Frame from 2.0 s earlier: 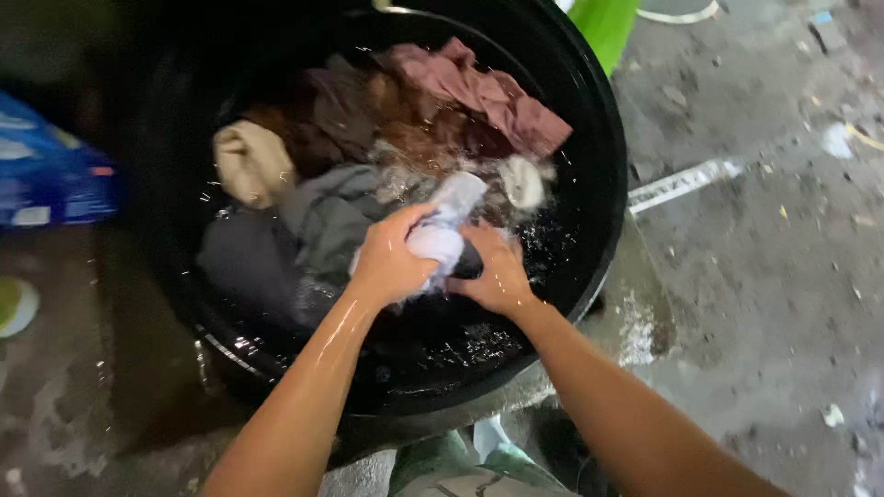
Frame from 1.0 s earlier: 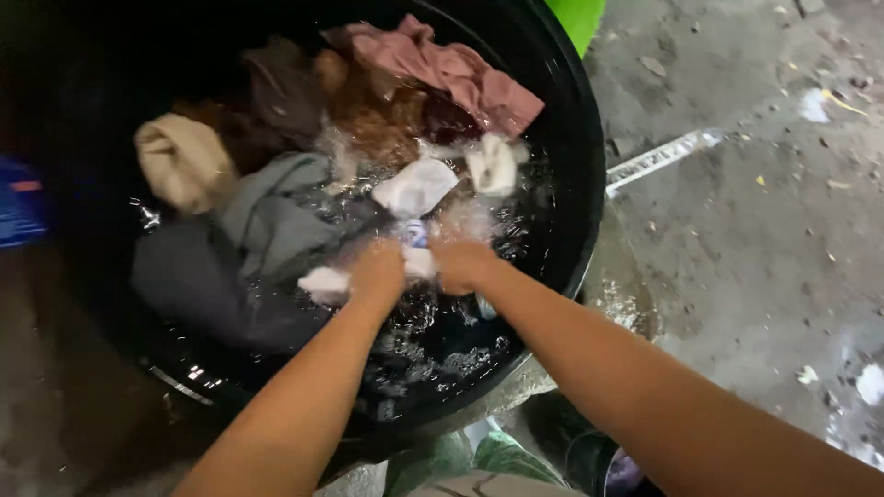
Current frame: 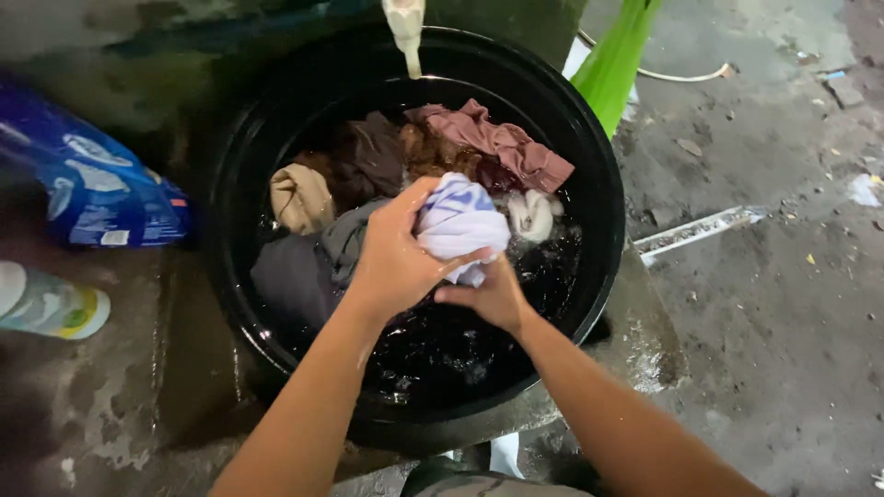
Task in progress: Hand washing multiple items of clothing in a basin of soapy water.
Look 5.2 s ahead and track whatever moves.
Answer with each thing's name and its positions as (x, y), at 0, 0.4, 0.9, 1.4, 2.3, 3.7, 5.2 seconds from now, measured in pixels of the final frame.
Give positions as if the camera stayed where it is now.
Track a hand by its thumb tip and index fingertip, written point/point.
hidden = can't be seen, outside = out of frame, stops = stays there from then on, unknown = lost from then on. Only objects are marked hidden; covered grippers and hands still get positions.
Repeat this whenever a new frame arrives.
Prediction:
white garment with blue print: (461, 224) (463, 275) (462, 276) (452, 233) (412, 232) (408, 252) (460, 303)
left hand: (492, 255)/(466, 194) (437, 294)/(441, 248) (460, 280)/(447, 279) (453, 248)/(453, 184) (412, 237)/(425, 218) (352, 205)/(387, 213) (493, 278)/(481, 281)
right hand: (443, 300)/(454, 262) (487, 292)/(503, 267) (507, 301)/(511, 278) (499, 207)/(491, 227) (446, 180)/(413, 185) (435, 228)/(440, 219) (395, 365)/(391, 344)

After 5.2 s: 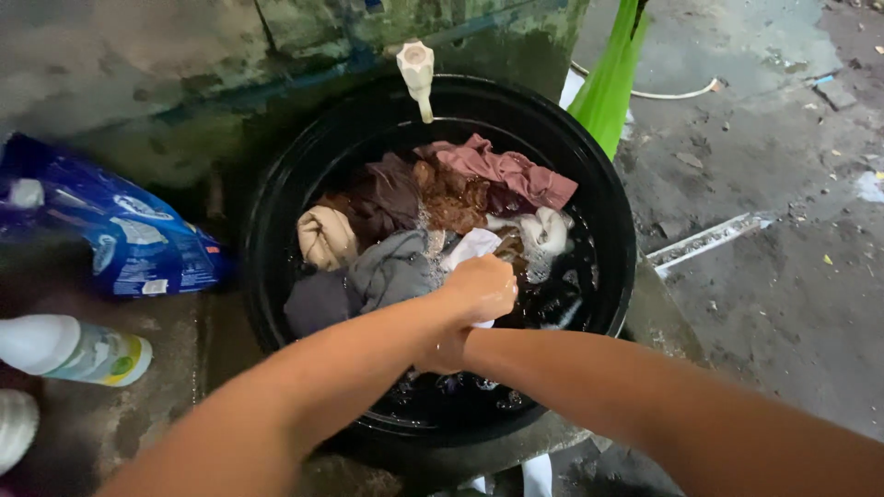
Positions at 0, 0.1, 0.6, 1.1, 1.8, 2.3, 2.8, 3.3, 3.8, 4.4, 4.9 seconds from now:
white garment with blue print: (481, 318) (482, 314) (476, 307) (436, 272) (753, 392) outside hidden hidden hidden hidden hidden
maroon shirt: (506, 202) (506, 202) (506, 202) (506, 202) (506, 202) (506, 202) (506, 202) (506, 202) (506, 202) (463, 240) (377, 245)
left hand: (510, 289)/(498, 294) (506, 290)/(499, 286) (499, 282)/(498, 279) (445, 228)/(449, 240) (706, 300)/(722, 330) (742, 418)/(743, 424) (698, 393)/(703, 398) (543, 313)/(541, 288) (444, 331)/(434, 306) (422, 295)/(426, 254) (382, 222)/(391, 211)
right hand: (423, 383)/(417, 363) (416, 381)/(409, 363) (403, 370)/(395, 357) (440, 332)/(440, 312) (869, 428)/(823, 409) outside outside (614, 302)/(605, 297) (488, 214)/(502, 187) (448, 296)/(450, 287) (415, 244)/(421, 200)

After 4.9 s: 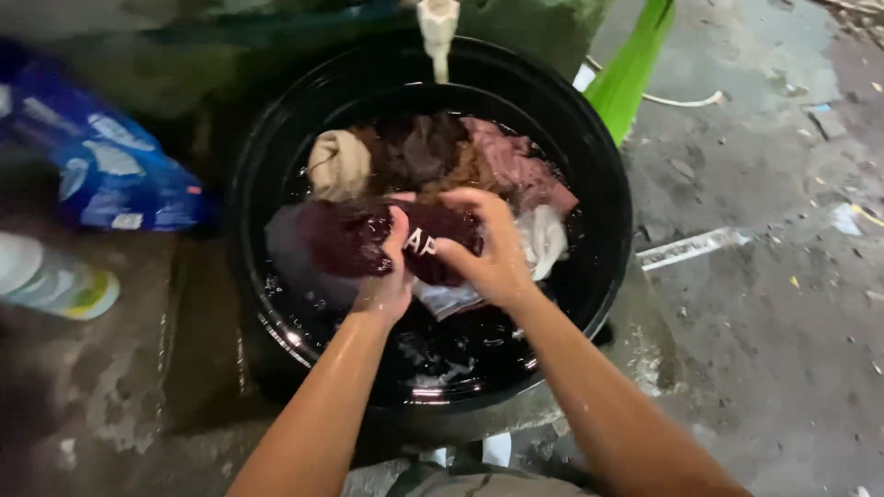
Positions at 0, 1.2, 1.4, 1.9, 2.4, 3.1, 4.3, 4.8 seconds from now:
maroon shirt: (394, 240) (418, 285) (411, 279) (414, 275) (398, 278) (357, 237) (401, 284) (415, 262)
left hand: (401, 213)/(409, 200) (315, 336)/(295, 337) (372, 299)/(334, 245) (387, 304)/(391, 248) (398, 293)/(380, 258) (283, 189)/(265, 173) (377, 312)/(371, 299) (414, 285)/(396, 225)
right hand: (439, 248)/(453, 199) (542, 250)/(532, 239) (448, 238)/(442, 225) (431, 259)/(418, 233) (413, 277)/(409, 254) (403, 228)/(406, 193) (422, 286)/(420, 256) (400, 273)/(394, 239)

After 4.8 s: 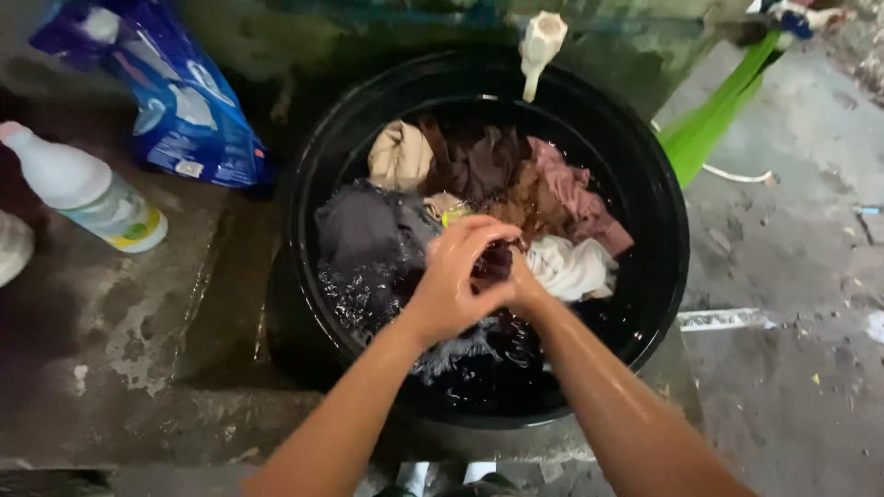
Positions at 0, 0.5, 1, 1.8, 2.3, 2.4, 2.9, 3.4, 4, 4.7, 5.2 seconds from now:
maroon shirt: (490, 265) (487, 169) (461, 238) (431, 278) (442, 258) (460, 240) (477, 211) (491, 218) (498, 226) (456, 266) (454, 269)
left hand: (503, 291)/(505, 227) (474, 288)/(463, 261) (421, 206)/(443, 155) (405, 288)/(415, 272) (441, 252)/(462, 189) (467, 245)/(485, 161) (432, 211)/(413, 150) (402, 220)/(447, 208) (464, 166)/(463, 140) (393, 201)/(440, 203) (422, 223)/(403, 220)
right hand: (469, 273)/(465, 237) (559, 86)/(501, 88) (507, 262)/(535, 231) (437, 311)/(444, 280) (444, 328)/(463, 250) (440, 320)/(466, 250) (535, 216)/(515, 198) (515, 226)/(509, 204) (528, 302)/(506, 280) (486, 233)/(457, 246) (481, 256)/(462, 261)

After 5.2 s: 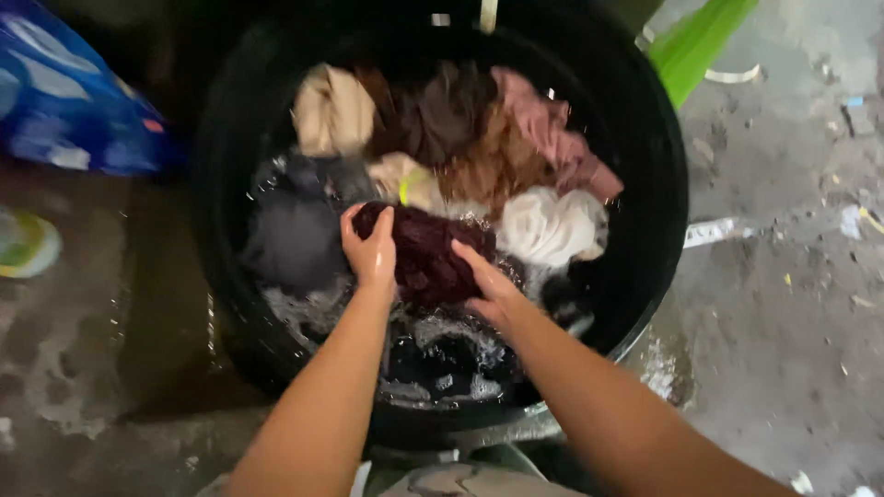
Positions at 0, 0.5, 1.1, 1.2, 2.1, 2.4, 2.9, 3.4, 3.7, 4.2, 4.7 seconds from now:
maroon shirt: (431, 255) (427, 252) (418, 225) (414, 232) (437, 274) (450, 293) (463, 250) (452, 240) (505, 264) (449, 320) (450, 301)
left hand: (388, 207)/(366, 204) (395, 202)/(393, 217) (346, 181)/(368, 167) (342, 185)/(370, 165) (488, 244)/(462, 236) (489, 264)/(469, 252) (420, 215)/(456, 213) (406, 187)/(422, 178) (499, 220)/(520, 241) (519, 300)/(498, 299) (502, 282)/(487, 272)
right hand: (459, 239)/(440, 243) (446, 218)/(432, 235) (481, 191)/(457, 190) (464, 200)/(456, 196) (384, 349)/(372, 330) (387, 365)/(380, 348) (525, 203)/(512, 214) (526, 229)/(532, 209) (411, 422)/(400, 388) (391, 394)/(378, 370) (389, 381)/(380, 362)

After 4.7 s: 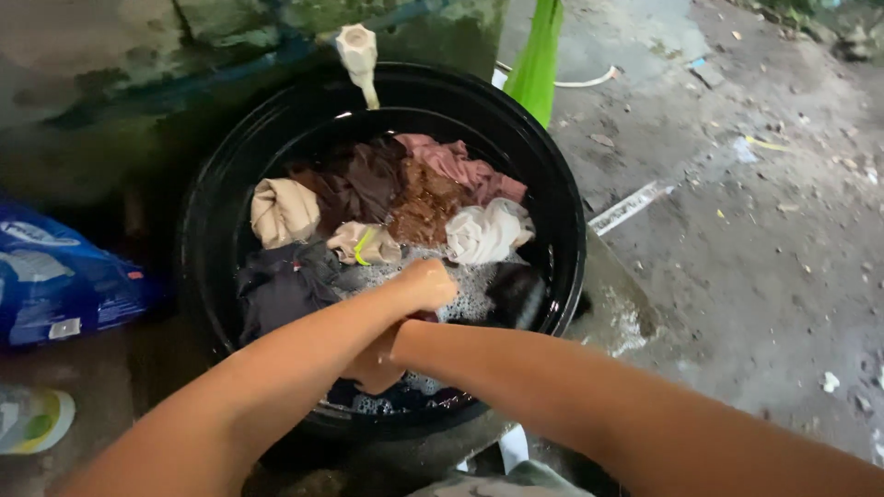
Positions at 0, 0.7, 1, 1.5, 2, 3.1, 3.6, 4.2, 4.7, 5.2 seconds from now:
maroon shirt: (407, 320) (597, 304) (692, 412) (730, 461) hidden hidden hidden hidden hidden hidden
pink garment: (459, 166) (459, 166) (459, 166) (459, 166) (459, 166) (459, 166) (412, 148) (447, 178) (407, 209) (369, 239)
left hand: (450, 292)/(436, 290) (547, 236)/(570, 251) (639, 342)/(643, 361) (636, 369)/(643, 373) (508, 300)/(513, 290) (396, 327)/(378, 314) (381, 329)/(373, 316) (367, 316)/(363, 295) (413, 265)/(372, 219) (319, 232)/(317, 229)
right hand: (364, 393)/(351, 380) (693, 307)/(650, 293) (776, 430)/(730, 409) (757, 482)/(757, 495) (589, 315)/(584, 315) (445, 311)/(422, 274) (435, 197)/(424, 174) (442, 266)/(459, 229) (368, 204)/(376, 194) (418, 252)/(415, 198)

